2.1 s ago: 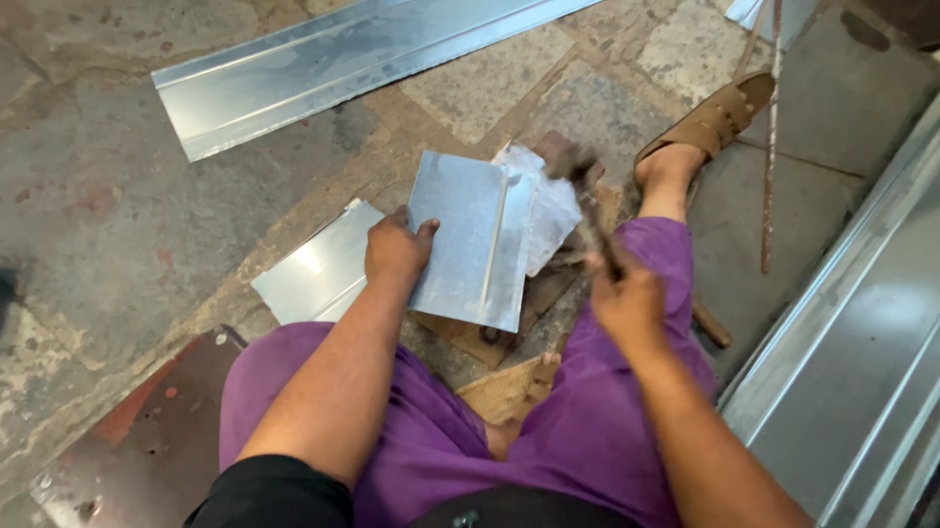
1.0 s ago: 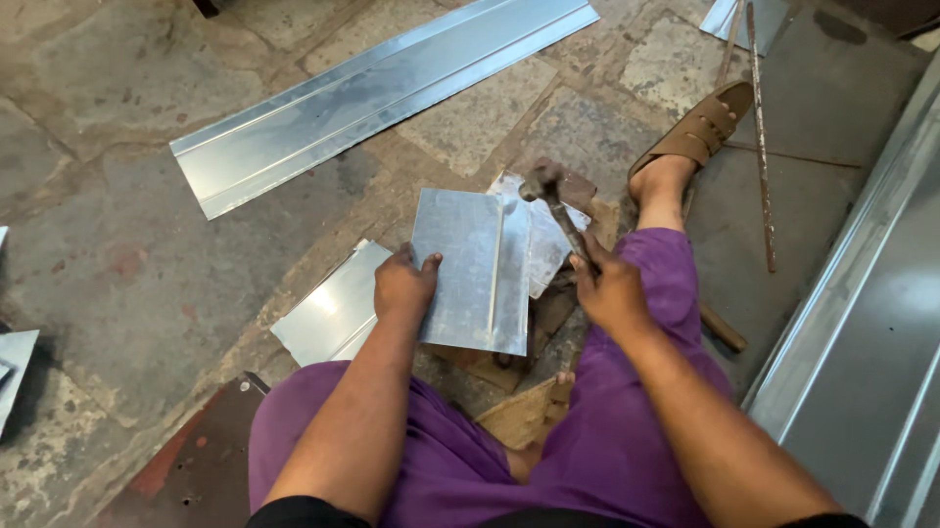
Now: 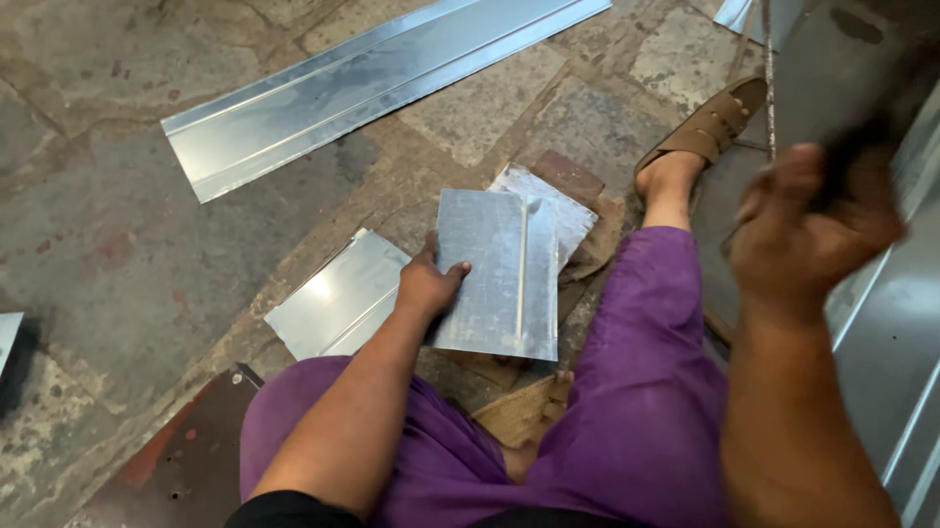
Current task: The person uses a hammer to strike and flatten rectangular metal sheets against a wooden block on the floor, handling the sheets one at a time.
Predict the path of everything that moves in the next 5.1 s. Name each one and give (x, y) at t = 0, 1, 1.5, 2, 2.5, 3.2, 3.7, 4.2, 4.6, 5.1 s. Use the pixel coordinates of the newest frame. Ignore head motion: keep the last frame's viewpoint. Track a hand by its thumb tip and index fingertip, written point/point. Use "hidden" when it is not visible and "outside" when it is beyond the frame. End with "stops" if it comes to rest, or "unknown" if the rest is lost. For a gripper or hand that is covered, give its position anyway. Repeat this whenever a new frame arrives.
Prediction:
metal hammer: (849, 147) (644, 189) (763, 115) (703, 116) (597, 208) (606, 183) (556, 241) (803, 172) (614, 177) (564, 250)
small rectangular metal sheet: (496, 273) (499, 268) (501, 267) (499, 266) (504, 266) (500, 249) (496, 246) (495, 242) (503, 242) (493, 238)
left hand: (467, 267)/(427, 233) (469, 262)/(430, 232) (469, 261)/(432, 233) (467, 259)/(439, 248) (469, 260)/(437, 261) (473, 261)/(438, 247) (468, 258)/(444, 258) (466, 262)/(434, 245) (469, 260)/(441, 258) (467, 262)/(433, 250)
right hand: (786, 155)/(773, 166) (617, 194)/(627, 180) (714, 152)/(689, 171) (673, 141)/(675, 161) (579, 222)/(591, 202) (591, 202)/(602, 176) (570, 242)/(571, 214) (752, 187)/(728, 187) (606, 206)/(623, 204) (554, 256)/(564, 236)

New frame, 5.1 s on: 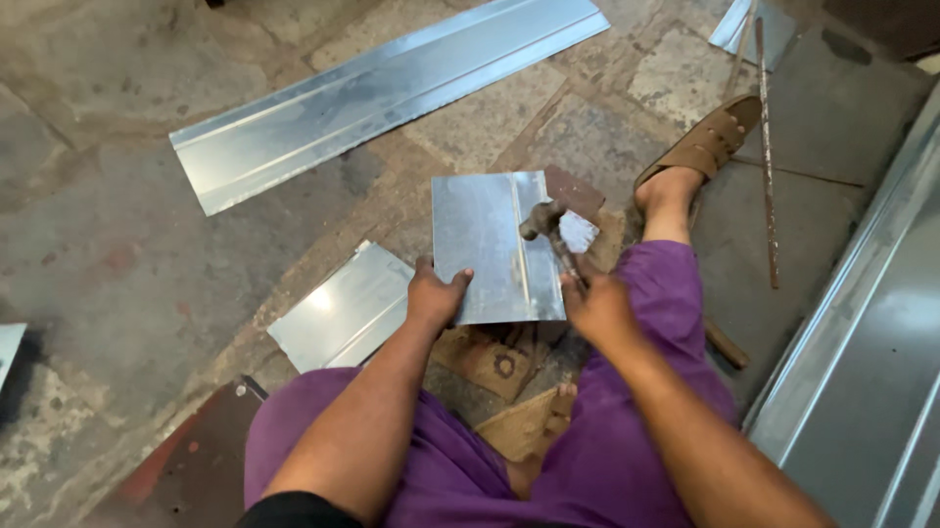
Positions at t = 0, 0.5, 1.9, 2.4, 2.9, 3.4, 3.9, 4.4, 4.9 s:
metal hammer: (567, 260) (769, 213) (619, 273) (817, 201) (618, 256) (568, 297) (625, 343) (622, 365) (617, 361)
small rectangular metal sheet: (496, 246) (500, 242) (487, 234) (486, 233) (482, 232) (478, 230) (481, 235) (494, 232) (502, 261)
left hand: (470, 270)/(436, 259) (470, 267)/(439, 258) (457, 260)/(426, 255) (455, 257)/(426, 252) (451, 254)/(422, 247) (446, 252)/(417, 248) (442, 246)/(433, 253) (429, 243)/(433, 231) (432, 261)/(444, 269)
right hand: (558, 265)/(567, 245) (702, 238)/(683, 234) (575, 284)/(587, 262) (737, 243)/(741, 243) (614, 283)/(633, 245) (572, 324)/(576, 283) (614, 347)/(617, 355) (609, 346)/(618, 368) (603, 347)/(612, 367)

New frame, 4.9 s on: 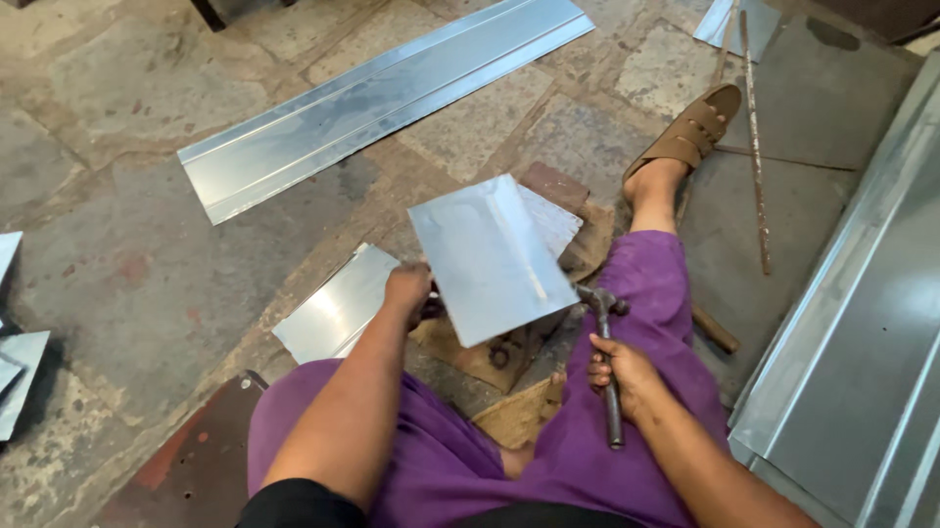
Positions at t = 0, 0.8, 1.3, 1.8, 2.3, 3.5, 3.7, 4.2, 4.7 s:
metal hammer: (607, 349) (654, 266) (619, 157) (651, 92) (563, 130) (548, 176) (674, 100) (579, 152) (539, 237)
left hand: (425, 261)/(438, 269) (469, 271)/(431, 265) (462, 262)/(438, 271) (461, 261)/(435, 271) (457, 259)/(434, 270) stops
right hand: (593, 336)/(602, 355) (642, 288)/(652, 283) (593, 176)/(605, 158) (622, 131)/(630, 111) (557, 160)/(569, 130) (549, 195)/(561, 158) (631, 144)/(637, 125) (575, 182)/(592, 179) (541, 251)/(549, 234)

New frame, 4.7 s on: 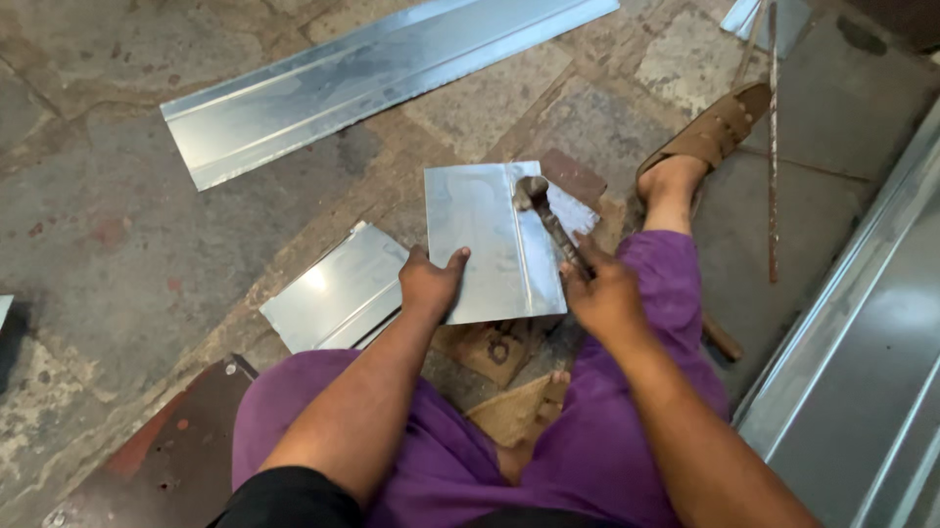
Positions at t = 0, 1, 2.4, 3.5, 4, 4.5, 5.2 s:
metal hammer: (562, 241) (807, 163) (757, 211) (606, 257) (560, 300) (595, 322) (605, 235)
small rectangular metal sheet: (493, 242) (484, 228) (483, 224) (473, 222) (469, 221) (467, 224) (474, 251)
left hand: (466, 250)/(435, 252) (463, 248)/(426, 245) (459, 244)/(420, 241) (449, 240)/(413, 237) (446, 239)/(407, 236) (438, 238)/(412, 235) (437, 257)/(410, 245)
right hand: (563, 257)/(573, 239) (729, 210)/(731, 205) (699, 258)/(696, 250) (621, 274)/(639, 240) (574, 325)/(578, 291) (588, 334)/(595, 310) (589, 236)/(595, 206)

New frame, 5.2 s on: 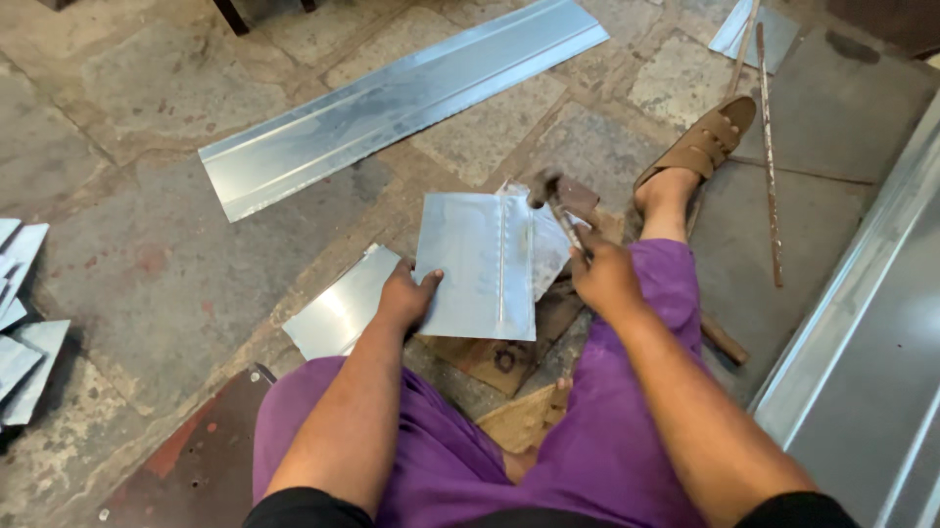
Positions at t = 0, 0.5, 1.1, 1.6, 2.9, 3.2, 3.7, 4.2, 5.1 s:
metal hammer: (571, 233) (578, 256) (547, 220) hidden (553, 247) (553, 247) (553, 247) (553, 247) (588, 225)
small rectangular metal sheet: (476, 265) (471, 269) (220, 239) outside hidden hidden hidden hidden hidden
small rectangular metal sheet: (347, 308) (347, 308) (347, 308) (347, 308) (335, 297) (335, 270) (413, 224) (497, 258) (445, 232)
left hand: (441, 273)/(416, 264) (425, 265)/(413, 266) (177, 305)/(179, 313) outside (403, 310)/(402, 305) (380, 267)/(378, 263) (404, 177)/(395, 206) (474, 219)/(443, 205) (417, 228)/(389, 236)
right hand: (575, 241)/(579, 214) (577, 261)/(579, 253) (553, 255)/(565, 237) unknown

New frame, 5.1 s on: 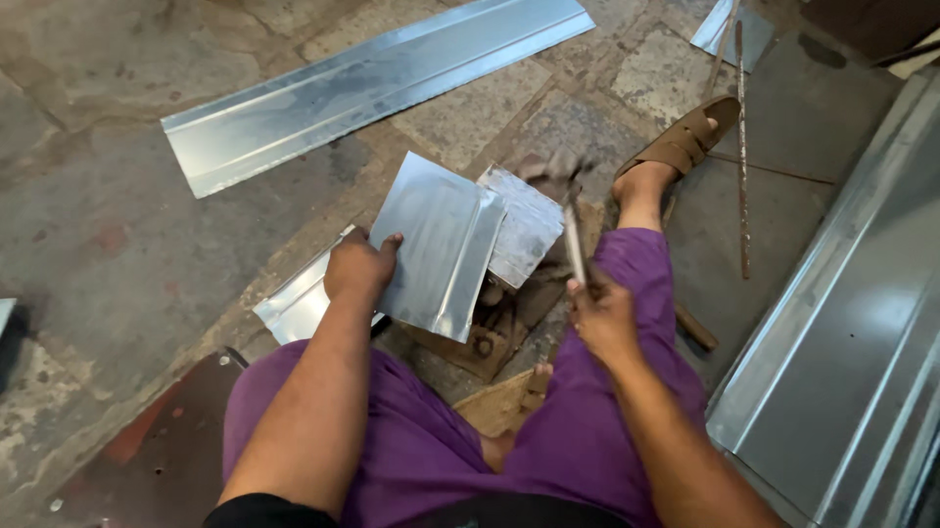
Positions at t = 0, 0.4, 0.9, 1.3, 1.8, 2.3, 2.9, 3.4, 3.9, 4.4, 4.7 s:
metal hammer: (574, 242) (813, 180) (622, 151) (615, 210) (837, 151) (684, 103) (578, 183) (533, 249) (789, 239) (787, 177) (585, 250)
small rectangular metal sheet: (433, 246) (432, 237) (434, 236) (436, 237) (432, 235) (437, 230) (434, 231) (441, 231) (445, 227) stops
left hand: (400, 237)/(369, 242) (406, 231)/(376, 234) (408, 229)/(379, 236) (408, 230)/(378, 237) (408, 229)/(379, 241) (408, 229)/(382, 240) (407, 229)/(384, 238) (408, 231)/(387, 237) stops
right hand: (570, 280)/(571, 258) (769, 173)/(764, 166) (609, 187)/(616, 196) (601, 224)/(604, 223) (841, 155)/(777, 169) (668, 175)/(660, 200) (591, 219)/(599, 221) (568, 259)/(573, 252) (696, 218)/(686, 213) (745, 190)/(716, 197) (570, 270)/(575, 254)

